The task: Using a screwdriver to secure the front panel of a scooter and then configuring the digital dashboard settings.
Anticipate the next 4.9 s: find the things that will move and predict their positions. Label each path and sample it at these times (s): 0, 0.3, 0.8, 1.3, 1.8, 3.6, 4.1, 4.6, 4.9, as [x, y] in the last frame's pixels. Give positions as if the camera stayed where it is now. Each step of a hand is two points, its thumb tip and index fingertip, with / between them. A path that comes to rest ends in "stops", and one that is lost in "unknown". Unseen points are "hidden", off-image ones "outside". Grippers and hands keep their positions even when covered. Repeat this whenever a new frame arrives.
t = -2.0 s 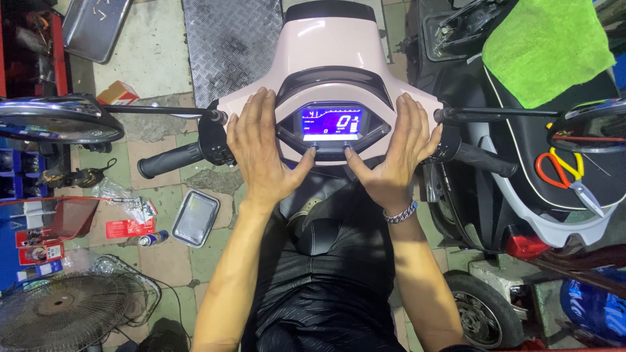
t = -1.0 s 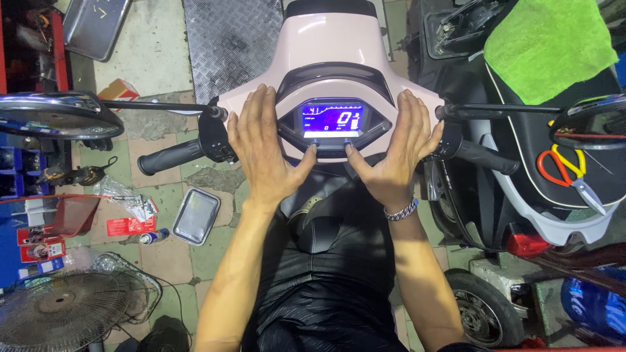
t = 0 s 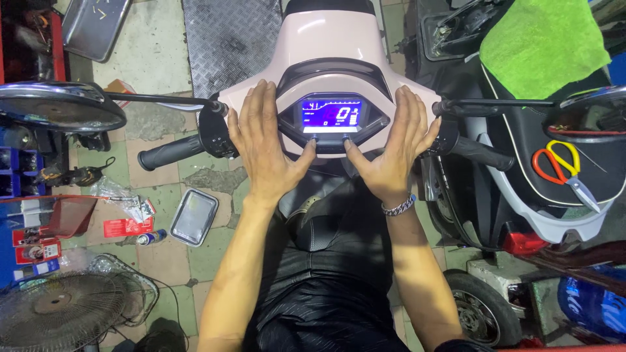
left hand: [316, 142]/[272, 85] [316, 141]/[272, 85] [315, 143]/[272, 86] [313, 144]/[272, 87] [313, 143]/[272, 88] [313, 341]/outside unknown
right hand: [342, 139]/[398, 91] [327, 146]/[395, 92] [316, 143]/[393, 92] stops

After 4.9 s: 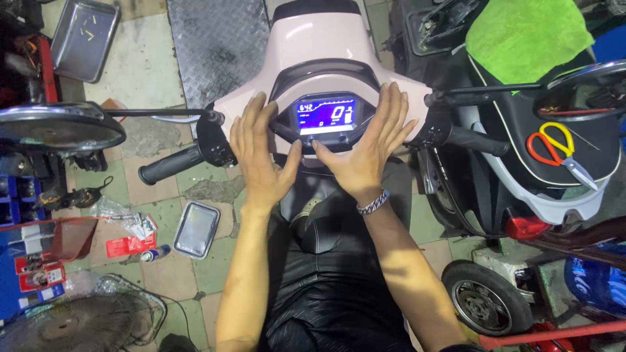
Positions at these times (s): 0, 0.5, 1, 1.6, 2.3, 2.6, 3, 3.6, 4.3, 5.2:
left hand: [299, 141]/[274, 106] [301, 141]/[274, 104] [309, 141]/[275, 103] [313, 141]/[264, 96] stops

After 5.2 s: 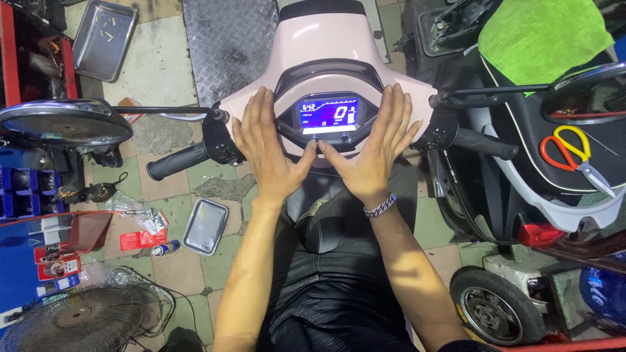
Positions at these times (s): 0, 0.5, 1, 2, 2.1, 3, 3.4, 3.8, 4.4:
right hand: [316, 139]/[388, 90] [320, 139]/[389, 91] [342, 136]/[387, 90] stops

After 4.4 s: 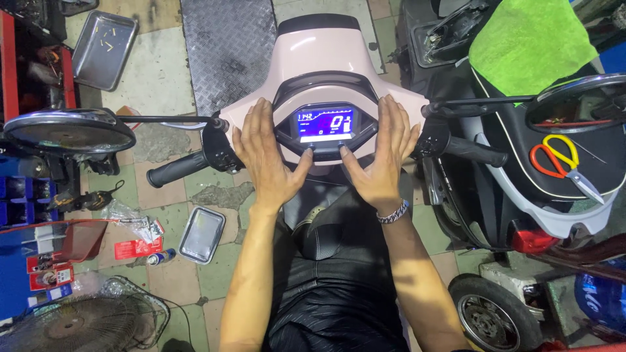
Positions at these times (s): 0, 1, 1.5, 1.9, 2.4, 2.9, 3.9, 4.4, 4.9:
left hand: [314, 150]/[268, 104] [315, 149]/[268, 104] [316, 150]/[268, 104] [326, 156]/[268, 104] stops

